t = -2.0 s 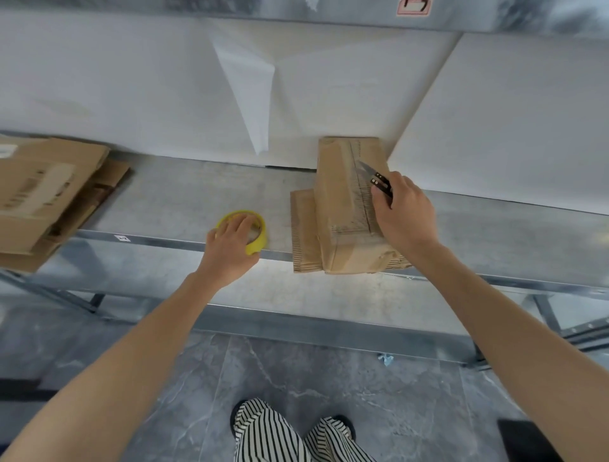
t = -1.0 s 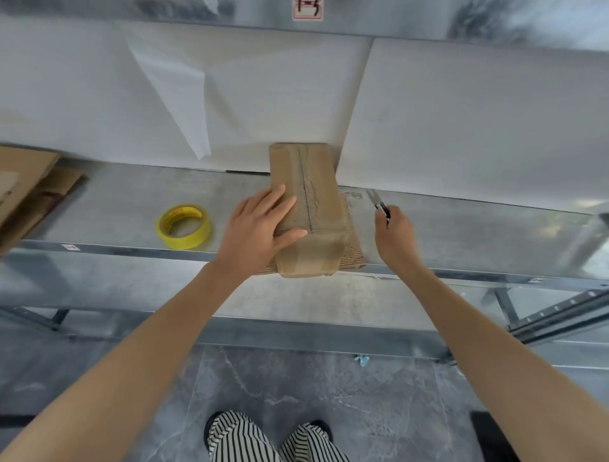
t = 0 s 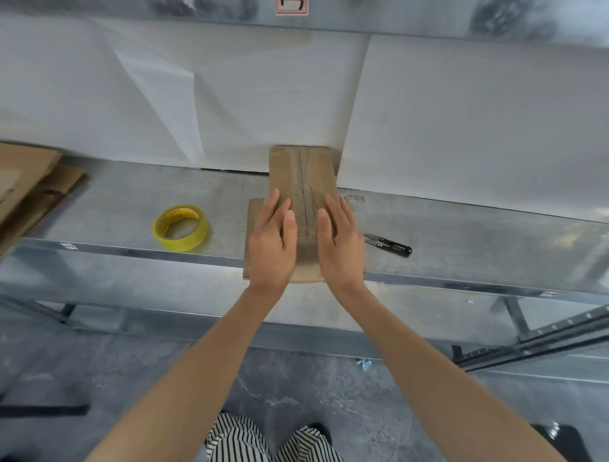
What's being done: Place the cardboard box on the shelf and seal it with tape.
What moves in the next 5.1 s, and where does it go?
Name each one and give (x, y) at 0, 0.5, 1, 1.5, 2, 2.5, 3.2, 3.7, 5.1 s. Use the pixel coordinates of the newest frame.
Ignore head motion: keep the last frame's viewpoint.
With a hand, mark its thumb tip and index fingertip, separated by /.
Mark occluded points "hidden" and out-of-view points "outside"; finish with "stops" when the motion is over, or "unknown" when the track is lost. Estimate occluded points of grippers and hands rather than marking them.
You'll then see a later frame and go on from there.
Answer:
brown cardboard box: (303, 214) (297, 215) (286, 221) (276, 216) (268, 212) (270, 211) (264, 211) (264, 212) (270, 210)
left hand: (286, 210)/(286, 200) (273, 202)/(273, 181) (269, 168)/(262, 149) (264, 164)/(257, 148) (249, 166)/(231, 144) (242, 135)/(226, 88) (255, 117)/(244, 73) (251, 114)/(240, 70) (260, 164)/(256, 131)
right hand: (324, 209)/(326, 195) (334, 202)/(323, 187) (327, 202)/(314, 186) (263, 232)/(312, 185) (292, 230)/(299, 171) (297, 226)/(298, 170) (293, 224)/(298, 166) (295, 225)/(295, 168) (290, 220)/(295, 164)

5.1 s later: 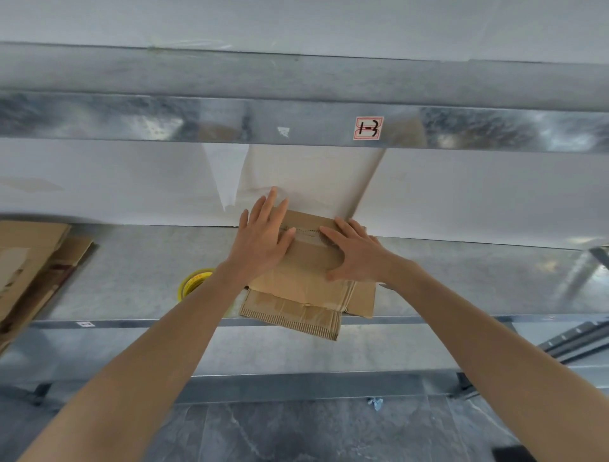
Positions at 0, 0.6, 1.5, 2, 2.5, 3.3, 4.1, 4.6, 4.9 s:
brown cardboard box: (303, 270) (309, 268) (311, 267) (310, 264) (314, 268) (307, 267) (311, 275) (321, 277) (320, 277)
left hand: (291, 228)/(284, 198) (291, 229)/(285, 202) (292, 228)/(286, 204) (302, 230)/(290, 210) (302, 239)/(288, 217) (302, 240)/(284, 221) (313, 260)/(293, 228) (312, 262)/(300, 236) (304, 229)/(294, 193)
right hand: (323, 278)/(320, 224) (379, 263)/(380, 249) (390, 244)/(395, 241) (351, 242)/(360, 229) (354, 236)/(355, 219) (311, 250)/(341, 233) (321, 256)/(339, 226) stops

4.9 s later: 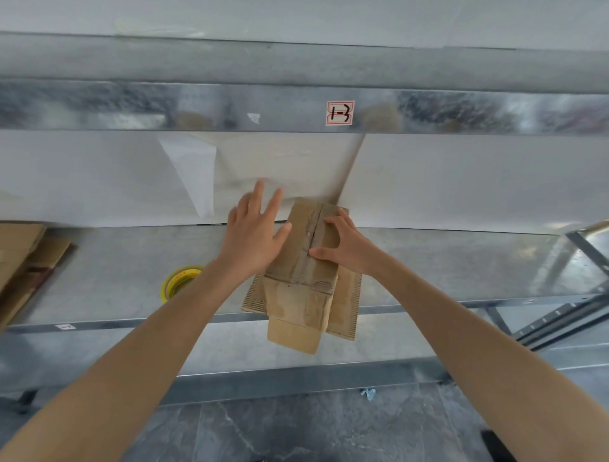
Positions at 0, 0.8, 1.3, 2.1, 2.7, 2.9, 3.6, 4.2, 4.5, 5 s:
brown cardboard box: (304, 269) (285, 262) (285, 261) (283, 261) (280, 262) (286, 263) stops
yellow tape roll: (185, 286) (185, 286) (185, 286) (185, 294) (193, 248) (209, 239) (217, 240) (221, 283) (200, 312) (201, 308)
left hand: (287, 221)/(276, 185) (262, 211)/(253, 177) (276, 247)/(267, 222) (188, 312)/(188, 313) (209, 262)/(208, 262) (225, 255)/(224, 254) (236, 238)/(232, 237) (224, 262)/(201, 279) (218, 270)/(182, 289) (211, 264)/(177, 285)
right hand: (306, 251)/(324, 218) (285, 240)/(284, 214) (282, 233)/(283, 217) (282, 238)/(278, 226) (274, 238)/(264, 211) (255, 240)/(246, 204) (281, 226)/(276, 227) (296, 240)/(302, 241) (316, 250)/(322, 253) (342, 258)/(350, 261)

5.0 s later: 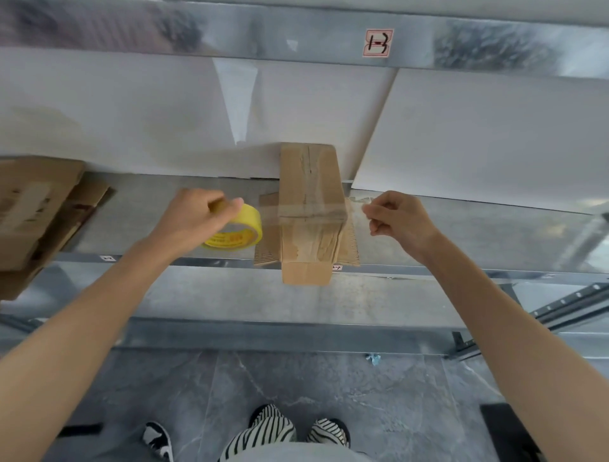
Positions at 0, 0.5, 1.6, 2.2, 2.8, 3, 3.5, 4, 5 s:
brown cardboard box: (310, 213) (310, 213) (304, 208) (293, 214) (279, 212) (281, 209) (286, 211) (291, 203) (291, 203)
yellow tape roll: (233, 226) (226, 217) (258, 222) (254, 238) (282, 237) (290, 231) (297, 244) (307, 239) (310, 238)
black thread snips: (422, 241) (422, 241) (422, 241) (422, 241) (422, 241) (422, 241) (422, 241) (422, 241) (374, 220)
left hand: (239, 201)/(208, 219) (241, 202)/(212, 218) (271, 221)/(255, 234) (255, 241)/(244, 249) (296, 238)/(288, 247) (306, 231)/(296, 242) (303, 243)/(296, 249) (313, 237)/(316, 237) (314, 232)/(317, 239)
right hand: (363, 209)/(371, 212) (357, 211)/(365, 214) (309, 200)/(320, 196) (278, 221)/(314, 200) (313, 219)/(298, 176) (304, 216)/(302, 173) (318, 219)/(301, 174) (336, 195)/(350, 156) (378, 228)/(377, 229)

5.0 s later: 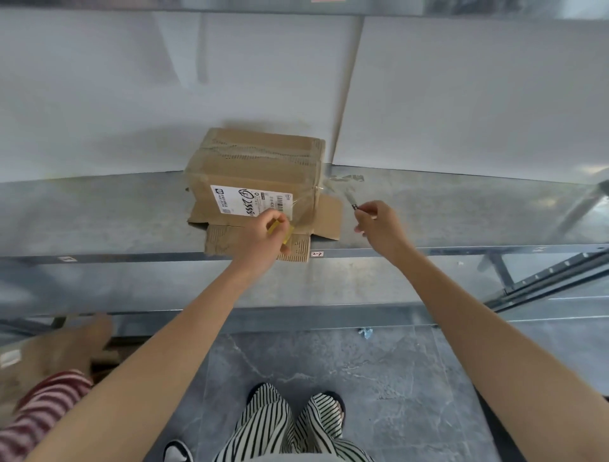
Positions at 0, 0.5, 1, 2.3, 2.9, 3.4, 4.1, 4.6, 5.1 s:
brown cardboard box: (259, 188) (259, 188) (259, 188) (258, 191) (260, 193) (255, 193) (251, 197) (247, 202) (244, 203)
yellow tape roll: (279, 230) (278, 229) (276, 228) (265, 226) (176, 216) (151, 213) stops
black thread snips: (353, 203) (314, 231) (302, 224) (365, 215) stops
left hand: (287, 219)/(291, 227) (287, 218)/(288, 227) (287, 219)/(289, 225) (276, 219)/(284, 229) (200, 219)/(194, 191) (177, 230)/(177, 199) (248, 218)/(244, 228) (231, 223)/(236, 214) (229, 194)/(223, 174)
right hand: (359, 210)/(358, 210) (318, 230)/(314, 238) (311, 225)/(308, 240) (295, 162)/(290, 147) (288, 170)/(294, 153) (281, 177)/(298, 161) (270, 182)/(294, 167) (273, 184)/(290, 166) (274, 185)/(274, 181)

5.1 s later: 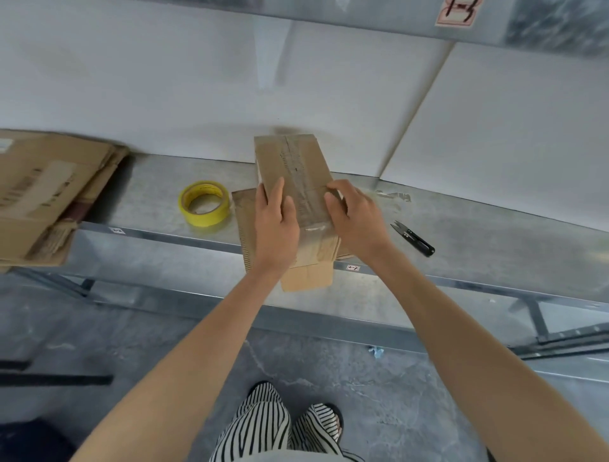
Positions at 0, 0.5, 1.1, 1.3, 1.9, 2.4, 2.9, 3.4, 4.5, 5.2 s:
brown cardboard box: (297, 208) (297, 203) (297, 201) (297, 202) (296, 203) (297, 205) (301, 182) (320, 185) (308, 192) (318, 199)
left hand: (284, 196)/(280, 176) (278, 192)/(280, 171) (276, 189)/(281, 184) (286, 191)/(280, 175) (293, 198)/(285, 183) (289, 200)/(269, 177) (345, 191)/(319, 139) (345, 187)/(344, 167) (291, 197)/(284, 145) (357, 199)/(350, 164)
right hand: (328, 194)/(328, 190) (328, 206)/(311, 188) (324, 198)/(315, 190) (324, 199)/(317, 185) (325, 197)/(322, 181) (324, 199)/(328, 179) (351, 197)/(356, 178) (364, 185)/(378, 175) (349, 228)/(337, 201) (376, 186)/(362, 154)

